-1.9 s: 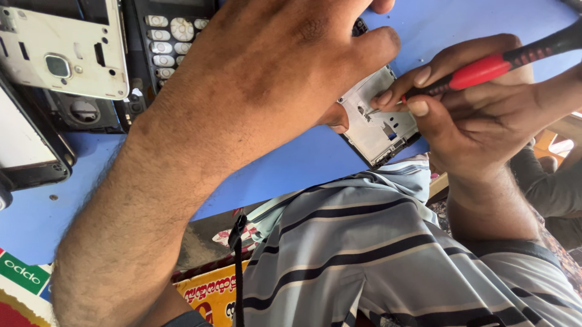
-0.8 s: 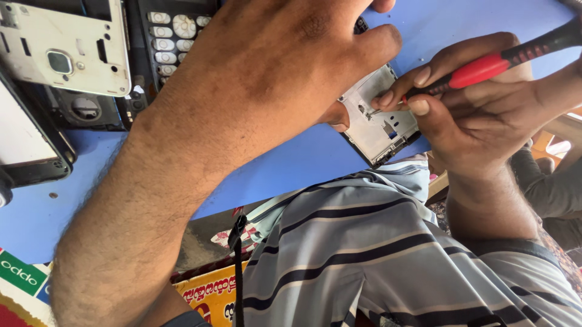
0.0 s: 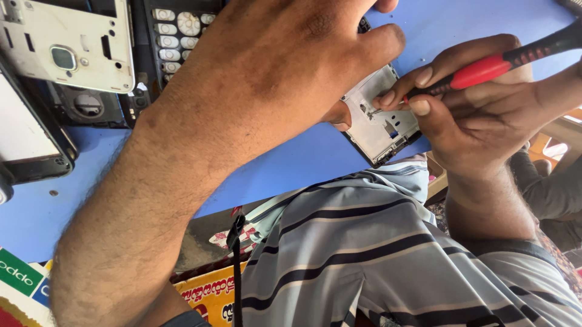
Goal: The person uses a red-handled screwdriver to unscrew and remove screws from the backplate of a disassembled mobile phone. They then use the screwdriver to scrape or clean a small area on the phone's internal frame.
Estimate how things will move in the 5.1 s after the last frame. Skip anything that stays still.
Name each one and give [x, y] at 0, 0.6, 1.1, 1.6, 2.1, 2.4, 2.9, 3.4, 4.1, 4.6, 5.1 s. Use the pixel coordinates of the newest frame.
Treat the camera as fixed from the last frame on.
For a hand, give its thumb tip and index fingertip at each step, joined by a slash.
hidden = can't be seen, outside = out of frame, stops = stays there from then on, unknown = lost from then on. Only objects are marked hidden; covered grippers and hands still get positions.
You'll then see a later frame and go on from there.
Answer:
right hand: [408, 92]/[408, 97] [405, 92]/[408, 95] [410, 84]/[427, 91] [406, 90]/[414, 100] [403, 90]/[412, 104] [401, 91]/[403, 103] [403, 87]/[403, 103] [401, 89]/[404, 101] [400, 84]/[406, 97] [400, 84]/[401, 96] [398, 87]/[406, 101]

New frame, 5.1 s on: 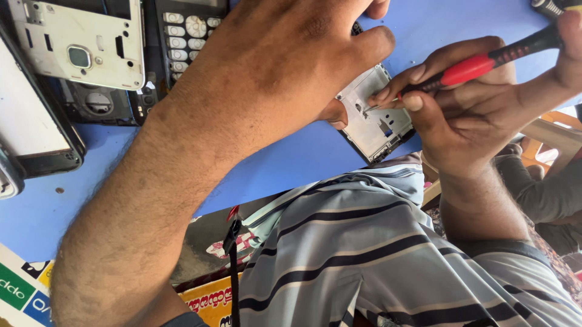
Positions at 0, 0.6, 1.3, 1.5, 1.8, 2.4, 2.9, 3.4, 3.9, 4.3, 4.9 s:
right hand: [393, 92]/[401, 105] [398, 91]/[414, 95] [400, 89]/[440, 74] [402, 87]/[452, 68] [404, 85]/[468, 56] [405, 86]/[505, 36] [407, 89]/[428, 79] [405, 94]/[541, 35] [410, 90]/[538, 32] [408, 92]/[552, 30] [404, 91]/[541, 34]

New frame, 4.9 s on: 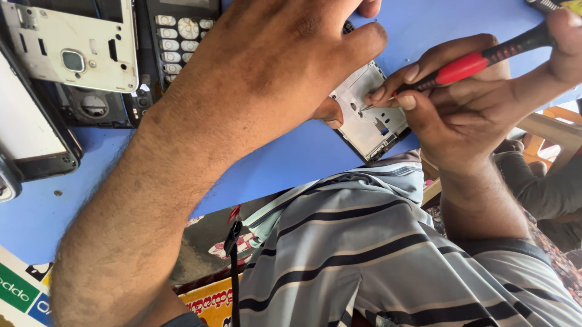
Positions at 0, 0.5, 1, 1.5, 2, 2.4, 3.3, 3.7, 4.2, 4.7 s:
black phone frame with silver metal plate: [360, 105] [360, 104] [360, 104] [361, 106] [364, 105] [365, 105] [373, 102] stops
left hand: [334, 113]/[350, 50] [334, 117]/[358, 46] [335, 120]/[360, 47] [336, 122]/[358, 49] [340, 123]/[355, 53] [340, 124]/[358, 52] stops
right hand: [401, 86]/[539, 25] [398, 85]/[542, 26] [399, 89]/[534, 22] [400, 91]/[532, 18] [403, 94]/[469, 33] [405, 87]/[523, 17] [404, 87]/[492, 18] [408, 79]/[512, 10] [405, 87]/[536, 14] [406, 88]/[535, 15]

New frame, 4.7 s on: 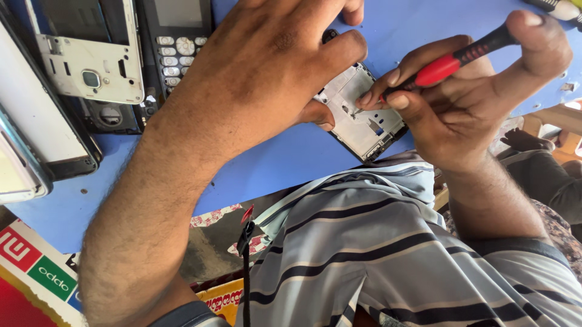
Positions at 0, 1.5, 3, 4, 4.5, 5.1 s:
right hand: [395, 92]/[514, 17] [393, 85]/[512, 25] [389, 82]/[507, 19] [388, 82]/[516, 12] [388, 79]/[515, 14] [395, 79]/[523, 10]

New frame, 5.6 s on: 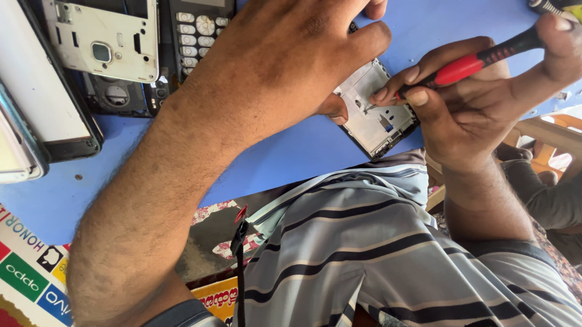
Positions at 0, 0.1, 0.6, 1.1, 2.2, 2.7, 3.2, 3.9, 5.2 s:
right hand: [412, 81]/[548, 13] [414, 83]/[542, 20] [410, 81]/[554, 18] [412, 85]/[553, 19] [414, 86]/[548, 24] [412, 82]/[552, 17] [412, 89]/[539, 34] [413, 91]/[534, 50] [414, 90]/[516, 44]

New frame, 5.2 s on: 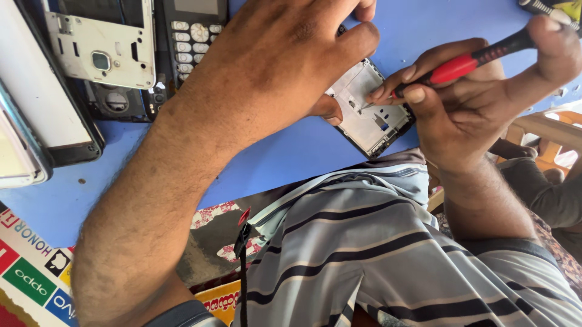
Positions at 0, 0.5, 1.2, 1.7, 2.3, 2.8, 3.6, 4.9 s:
red and black screwdriver: [455, 68] [459, 75] [466, 70] [460, 86] [467, 104] [469, 86] [465, 83] [460, 80]
black phone frame with silver metal plate: [359, 102] [363, 100] [348, 96] [361, 87] [363, 83] [359, 86] [353, 90] [352, 90]
left hand: [335, 115]/[357, 48] [339, 120]/[357, 47] [330, 138]/[343, 28] [349, 91]/[355, 44] [355, 62]/[348, 48] [341, 123]/[353, 39] [337, 127]/[352, 40] [338, 128]/[350, 44]
right hand: [408, 86]/[504, 37] [414, 86]/[538, 51] [400, 103]/[415, 95] [396, 97]/[406, 87] [406, 107]/[418, 97] [401, 90]/[417, 89] [397, 96]/[418, 97] [392, 91]/[407, 99]

